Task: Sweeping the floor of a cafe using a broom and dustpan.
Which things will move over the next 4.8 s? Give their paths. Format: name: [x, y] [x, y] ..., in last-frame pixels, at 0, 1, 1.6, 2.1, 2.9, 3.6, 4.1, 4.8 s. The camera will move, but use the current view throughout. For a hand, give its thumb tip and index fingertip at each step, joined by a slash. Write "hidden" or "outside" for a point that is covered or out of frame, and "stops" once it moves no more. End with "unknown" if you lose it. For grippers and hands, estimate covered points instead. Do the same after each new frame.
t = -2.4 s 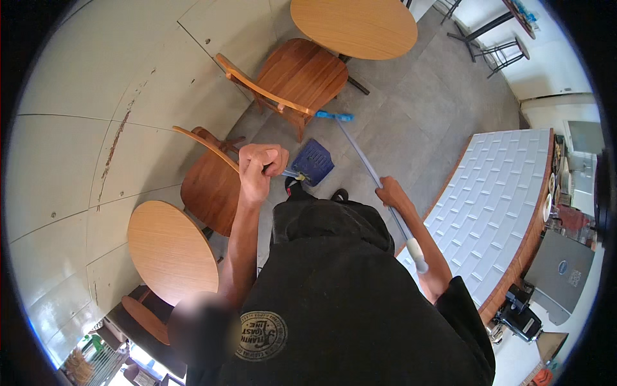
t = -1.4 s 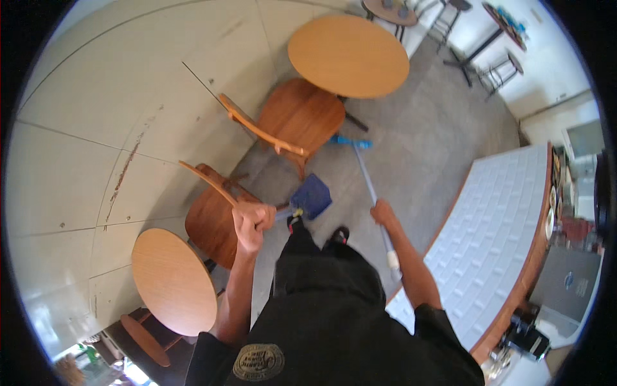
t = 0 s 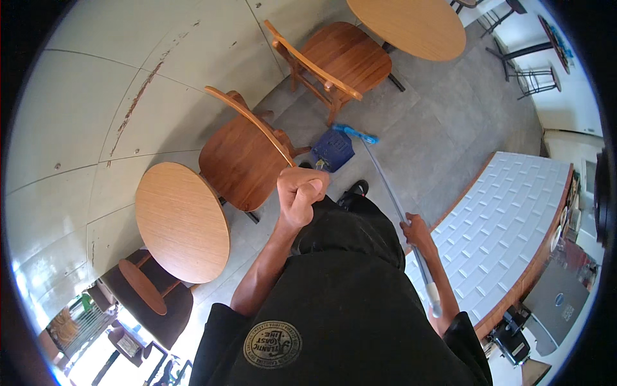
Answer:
blue broom with long gray handle: [357, 134] [371, 129] [338, 135] [289, 96] [316, 137] [348, 134] [391, 97] [360, 137]
dark blue long-handled dustpan: [333, 151] [358, 147] [352, 160] [344, 162] [344, 165] [351, 173] [386, 179] [325, 200]
left hand: [317, 182]/[306, 197] [327, 187]/[315, 204] [323, 236]/[314, 244] [324, 242]/[314, 252] [330, 254]/[321, 260] [336, 262]/[325, 267] [320, 262]/[309, 277] [268, 256]/[263, 268]
right hand: [403, 221]/[406, 219] [410, 233]/[416, 222] [411, 235]/[412, 227] [351, 171]/[353, 168] [388, 207]/[387, 200] [428, 236]/[428, 221] [402, 176]/[404, 175] [388, 242]/[391, 236]

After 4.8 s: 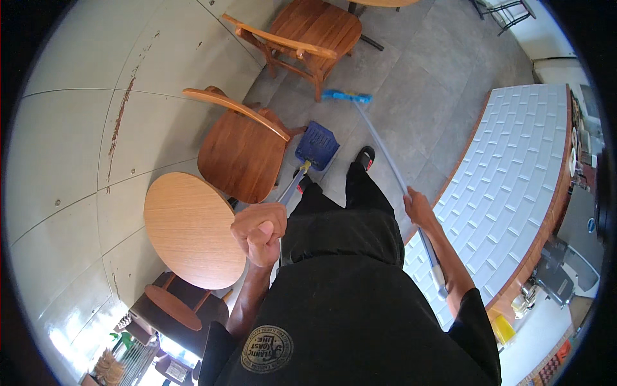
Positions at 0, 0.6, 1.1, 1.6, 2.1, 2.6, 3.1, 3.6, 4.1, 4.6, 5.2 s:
blue broom with long gray handle: [349, 97] [332, 121] [342, 106] [334, 114] [340, 128] [445, 130] [517, 162] [532, 140] [533, 117] [529, 109] [517, 108]
dark blue long-handled dustpan: [317, 146] [301, 149] [291, 154] [295, 164] [310, 181] [440, 208] [519, 221] [550, 189] [560, 152] [559, 150] [560, 144]
left hand: [268, 221]/[268, 239] [266, 213]/[268, 228] [277, 210]/[277, 222] [274, 210]/[275, 224] [260, 217]/[262, 229] [356, 212]/[339, 229] [527, 177]/[510, 190] [554, 141]/[543, 149] [559, 121]/[551, 123] [560, 122]/[552, 124] [560, 128]/[551, 126]
right hand: [406, 196]/[408, 190] [395, 207]/[398, 200] [398, 184]/[401, 180] [404, 202]/[406, 197] [390, 216]/[392, 216] [425, 245]/[424, 239] [473, 236]/[471, 232] [499, 203]/[495, 201] [510, 166]/[506, 166] [511, 144]/[507, 145] [499, 145]/[497, 146]

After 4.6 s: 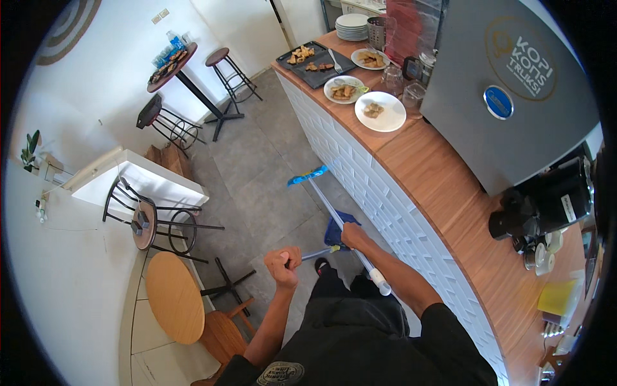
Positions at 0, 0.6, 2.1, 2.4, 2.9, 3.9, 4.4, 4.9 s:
blue broom with long gray handle: [308, 176] [312, 178] [326, 197] [320, 186] [324, 195] [331, 198] [328, 191] [336, 198]
dark blue long-handled dustpan: [337, 230] [329, 215] [325, 210] [329, 214] [323, 209] [324, 202] [333, 203] [336, 207]
left hand: [283, 250]/[289, 266] [295, 242]/[295, 256] [300, 242]/[297, 254] [311, 251]/[306, 259] [303, 261]/[301, 270] [293, 249]/[291, 260] [306, 254]/[302, 262] [312, 256]/[307, 262]
right hand: [345, 234]/[347, 234] [348, 236]/[350, 235] [373, 266]/[375, 265] [356, 248]/[359, 248] [368, 258]/[370, 258] [372, 270]/[372, 263] [357, 261]/[359, 258] [366, 273]/[367, 270]

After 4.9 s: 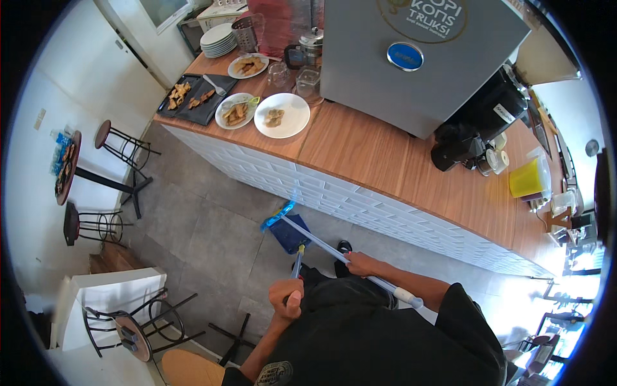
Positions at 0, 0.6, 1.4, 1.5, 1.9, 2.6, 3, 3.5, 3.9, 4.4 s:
blue broom with long gray handle: [279, 215] [285, 219] [287, 213] [291, 212] [322, 213] [267, 189] [245, 173] [215, 167] [190, 166] [154, 155]
dark blue long-handled dustpan: [290, 234] [292, 234] [302, 233] [309, 232] [339, 227] [223, 188] [184, 156] [149, 141] [131, 139] [103, 140]
left hand: [299, 291]/[297, 296] [302, 286]/[299, 294] [302, 279]/[297, 289] [298, 277]/[294, 287] [308, 266]/[297, 272] [198, 222]/[194, 220] [170, 192]/[169, 193] [139, 166]/[141, 168] [123, 165]/[126, 166] [93, 163]/[96, 167]
right hand: [347, 263]/[346, 260] [355, 270]/[352, 265] [363, 273]/[360, 271] [367, 271]/[364, 271] [379, 268]/[375, 268] [310, 244]/[304, 249] [280, 223]/[274, 228] [231, 199]/[229, 208] [216, 180]/[215, 190] [165, 166]/[165, 173]

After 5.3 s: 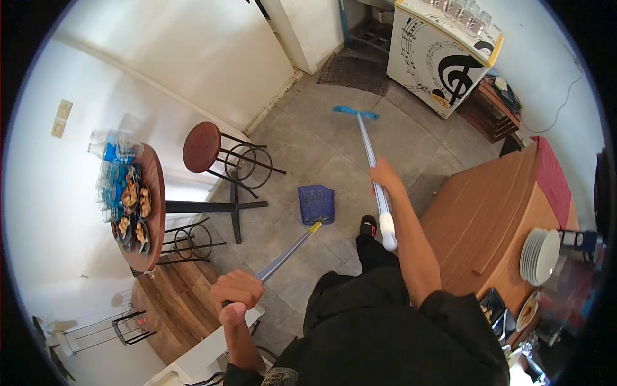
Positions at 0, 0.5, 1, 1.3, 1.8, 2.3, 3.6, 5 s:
blue broom with long gray handle: [357, 113] [360, 114] [384, 95] [406, 95] [379, 121] [437, 142] [417, 143] [345, 118]
dark blue long-handled dustpan: [316, 205] [332, 136] [332, 128] [346, 131] [338, 131] [344, 132] [334, 137] [299, 151]
left hand: [236, 309]/[241, 309] [268, 213]/[264, 228] [280, 196]/[273, 205] [291, 200]/[281, 202] [290, 191]/[283, 195] [285, 178]/[279, 194] [292, 177]/[285, 188] [295, 191]/[291, 195]
right hand: [370, 167]/[370, 165] [391, 189]/[394, 181] [415, 180]/[416, 174] [408, 150]/[411, 152] [413, 208]/[414, 203] [436, 196]/[434, 202] [429, 229]/[427, 228] [387, 195]/[385, 197]

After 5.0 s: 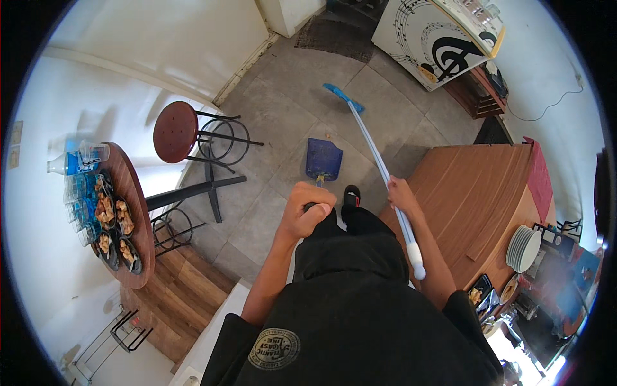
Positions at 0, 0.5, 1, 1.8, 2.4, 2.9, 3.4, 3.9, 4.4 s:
blue broom with long gray handle: [344, 98] [313, 136] [322, 145] [290, 95] [285, 139] [278, 135] [257, 166] [244, 195] [244, 226]
dark blue long-handled dustpan: [324, 159] [311, 162] [319, 165] [309, 172] [284, 194] [293, 202] [277, 241] [223, 293] [216, 305]
left hand: [325, 210]/[316, 210] [322, 209]/[316, 212] [323, 214]/[318, 214] [291, 273]/[284, 272] [263, 297]/[265, 298] [260, 311]/[266, 312] [253, 342]/[262, 340] [240, 341]/[245, 338] [239, 334]/[241, 332]
right hand: [389, 183]/[384, 183] [383, 220]/[378, 223] [373, 221]/[373, 222] [342, 156]/[341, 148] [367, 197]/[363, 186] [353, 191]/[348, 182] [347, 211]/[342, 200] [333, 238]/[330, 228] [326, 263]/[327, 252]

